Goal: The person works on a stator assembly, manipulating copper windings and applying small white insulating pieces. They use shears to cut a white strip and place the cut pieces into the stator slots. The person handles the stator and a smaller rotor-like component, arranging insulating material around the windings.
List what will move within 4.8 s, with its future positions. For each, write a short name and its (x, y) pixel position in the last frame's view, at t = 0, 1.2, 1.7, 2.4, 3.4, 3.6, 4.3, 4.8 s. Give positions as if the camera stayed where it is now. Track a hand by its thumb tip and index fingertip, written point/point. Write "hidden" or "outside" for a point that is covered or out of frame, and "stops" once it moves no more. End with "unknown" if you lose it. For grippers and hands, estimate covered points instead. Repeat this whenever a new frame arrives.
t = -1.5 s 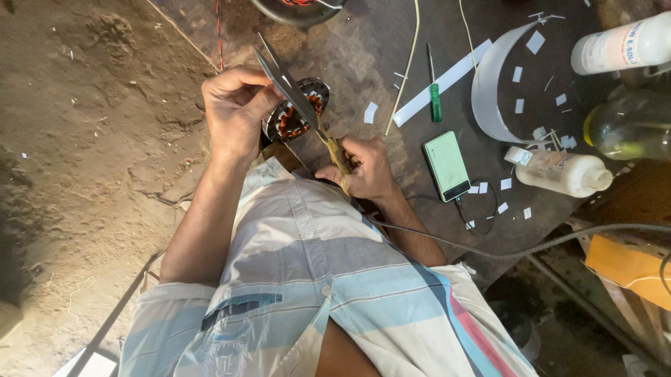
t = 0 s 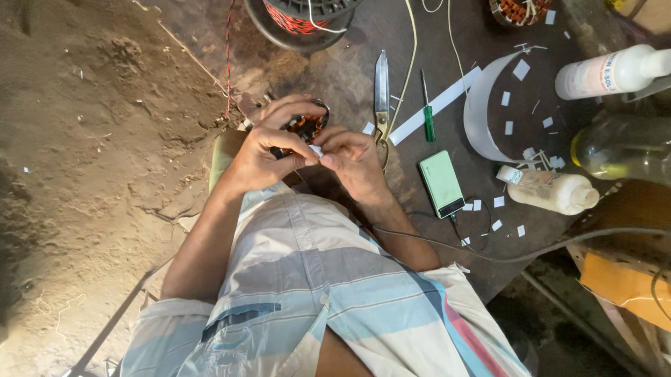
stator with copper windings and shaft: (300, 126) (290, 119) (308, 141) (327, 158) (331, 158) (332, 155) (313, 119) (315, 118)
small white insulation piece: (316, 151) hidden hidden hidden hidden hidden hidden (319, 120)
left hand: (311, 165)/(316, 158) (303, 126)/(300, 103) (320, 145)/(314, 131) (343, 168)/(334, 147) (346, 174)/(349, 148) (353, 170)/(355, 150) (327, 124)/(314, 88) (314, 124)/(317, 90)
right hand: (324, 161)/(323, 150) (299, 115)/(302, 112) (328, 136)/(330, 123) (350, 162)/(349, 151) (363, 166)/(361, 153) (365, 167)/(363, 153) (340, 104)/(341, 96) (327, 117)/(331, 119)

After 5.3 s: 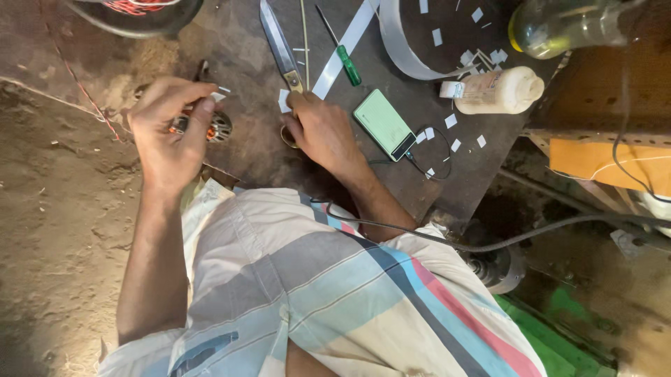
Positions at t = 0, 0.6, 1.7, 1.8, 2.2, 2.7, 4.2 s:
brass-handled shears: (292, 80) (310, 93) (259, 157) (258, 158) (264, 163) (264, 117) (276, 93)
small white insulation piece: (217, 96) (210, 85) (213, 130) (212, 131) (216, 128) (219, 124) (224, 151)
left hand: (208, 102)/(213, 90) (208, 96)/(203, 76) (210, 146)/(195, 138) (210, 147)/(195, 139) (211, 152)/(197, 145) (217, 128)/(209, 121) (226, 156)/(224, 143)
right hand: (283, 120)/(290, 108) (309, 118)/(325, 127) (281, 220)/(301, 172) (280, 220)/(302, 173) (274, 210)/(307, 177) (277, 157)/(301, 146) (323, 96)/(329, 66)

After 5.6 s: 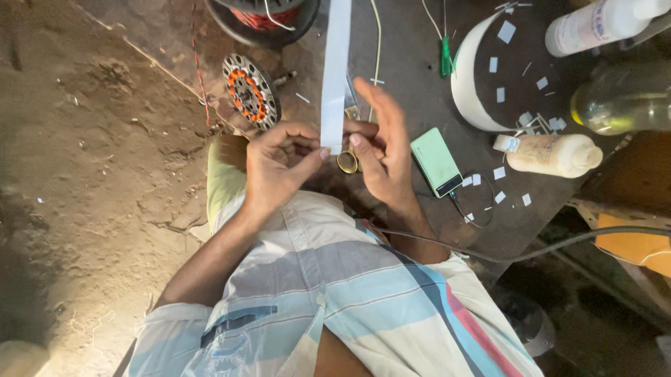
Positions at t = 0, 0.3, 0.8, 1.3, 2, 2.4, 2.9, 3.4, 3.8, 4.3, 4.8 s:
brass-handled shears: (351, 110) (351, 110) (351, 110) hidden hidden (357, 144) (367, 131) (358, 155) (359, 159) (358, 158) (365, 151)
long flat white insulation strip: (335, 73) (317, 79) (322, 96) (327, 105) (329, 109) (327, 104) (329, 89) (342, 94) (337, 96) (330, 92) (327, 93)
small white insulation piece: hidden (337, 149) hidden hidden hidden hidden (338, 121) hidden hidden hidden hidden
left hand: (324, 152)/(317, 135) (327, 153)/(322, 138) (335, 164)/(333, 155) (339, 173)/(337, 162) (336, 167)/(331, 158) (329, 156)/(325, 147) (326, 125)/(319, 115) (341, 121)/(336, 113) (342, 124)/(336, 114) (340, 123)/(335, 113) (334, 127)/(328, 116)
right hand: (354, 136)/(373, 90) (362, 140)/(384, 93) (355, 156)/(385, 112) (362, 164)/(397, 120) (372, 161)/(400, 116) (351, 153)/(353, 117) (381, 172)/(368, 171) (380, 220)/(350, 192) (381, 220)/(352, 193) (344, 210)/(353, 195) (374, 202)/(356, 186)

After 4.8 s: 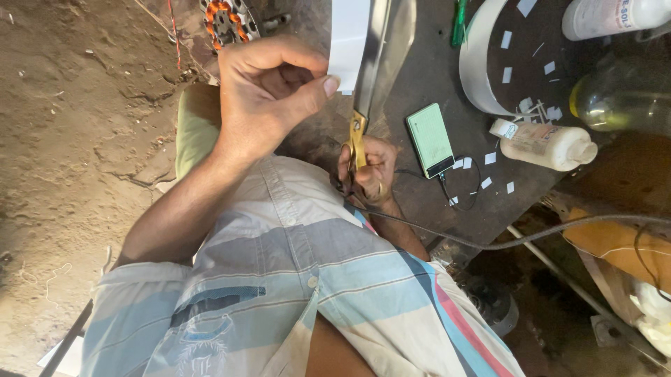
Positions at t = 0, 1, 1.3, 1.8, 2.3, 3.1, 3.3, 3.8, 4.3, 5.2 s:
brass-handled shears: (359, 119) (404, 41) (369, 53) (422, 40) (460, 45) (451, 69) (431, 76) (378, 74) (360, 53) (360, 53)
stator with copper windings and shaft: (229, 21) (229, 21) (229, 21) (229, 21) (229, 21) (229, 21) (229, 21) (229, 21) (229, 28) outside
long flat white insulation strip: (349, 40) (332, 113) (328, 117) (410, 22) (432, 32) (442, 50) (441, 53) (304, 93) (253, 122) (255, 58)
small white insulation piece: hidden (315, 173) (317, 157) (289, 116) (308, 106) (311, 95) (310, 94) hidden hidden hidden
left hand: (330, 88)/(324, 74) (304, 171)/(306, 158) (306, 155)/(308, 139) (281, 109)/(285, 103) (303, 110)/(304, 98) (311, 102)/(305, 94) (309, 101)/(303, 94) (241, 126)/(234, 120) (200, 143)/(193, 135) (197, 87)/(191, 85)
right hand: (363, 176)/(343, 156) (348, 54)/(375, 29) (324, 97)/(328, 72) (376, 61)/(383, 56) (375, 66)/(377, 65) (377, 78)/(383, 76) (376, 77)/(377, 78) (363, 92)/(370, 104) (240, 46)/outside (417, 0)/outside

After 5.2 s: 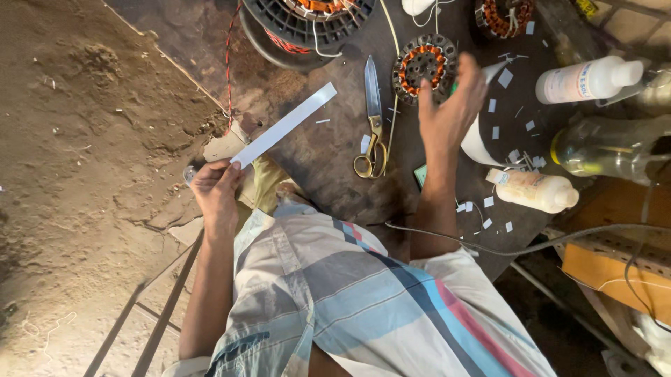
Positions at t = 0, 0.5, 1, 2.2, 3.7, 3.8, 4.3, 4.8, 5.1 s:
brass-handled shears: (374, 120) (382, 124) (319, 197) (305, 193) (306, 153) stops
stator with copper windings and shaft: (425, 69) (425, 69) (425, 69) (425, 69) hidden hidden (417, 82) (421, 90) (416, 95)
long flat white insulation strip: (284, 125) (291, 116) (290, 120) (280, 131) (303, 103) stops
small white insulation piece: hidden hidden hidden (259, 150) (236, 157) (250, 149) hidden hidden hidden
left hand: (236, 151)/(231, 149) (243, 143)/(239, 141) (250, 139)/(246, 137) (261, 141)/(258, 140) (234, 165)/(240, 159) (248, 157)/(258, 151) (396, 82)/(403, 57) (404, 100)/(418, 74) (402, 99)/(414, 80)
right hand: (419, 82)/(451, 59) (373, 150)/(379, 140) (346, 213)/(341, 216) (319, 224)/(334, 225) (367, 182)/(366, 169) (423, 180)/(426, 171) (478, 196)/(487, 192) (413, 175)/(419, 167) (410, 163)/(417, 156)

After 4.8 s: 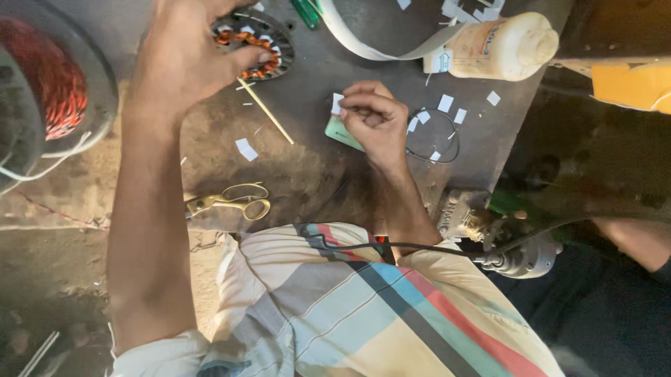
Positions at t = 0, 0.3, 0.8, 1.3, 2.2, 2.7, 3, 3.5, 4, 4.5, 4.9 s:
brass-handled shears: (204, 203) (204, 203) (204, 203) (204, 203) (204, 203) (204, 203) (204, 203) (204, 203) (204, 203) (215, 195) (233, 211)
stator with copper windings and shaft: (252, 46) (253, 57) (207, 128) (206, 134) (258, 146) (269, 149) (273, 149) (224, 123) (147, 122) stops
small white insulation square: (338, 104) (327, 98) (234, 126) hidden hidden hidden hidden (164, 200) (203, 238) (176, 223) (171, 217)
left hand: (257, 57)/(244, 10) (256, 56)/(247, 21) (225, 123)/(203, 107) (246, 121)/(220, 109) (292, 149)/(267, 134) (297, 153)/(276, 142) (299, 154)/(276, 136) (165, 206)/(157, 204) (200, 236)/(184, 223) (162, 213)/(153, 203) (149, 204)/(135, 195)
right hand: (347, 113)/(346, 102) (329, 111)/(331, 99) (244, 135)/(242, 127) (243, 119)/(243, 109) (304, 127)/(305, 114) (317, 132)/(315, 120) (326, 129)/(323, 119) (269, 94)/(276, 81) (216, 104)/(201, 85) (266, 184)/(254, 169) (256, 209)/(279, 205)

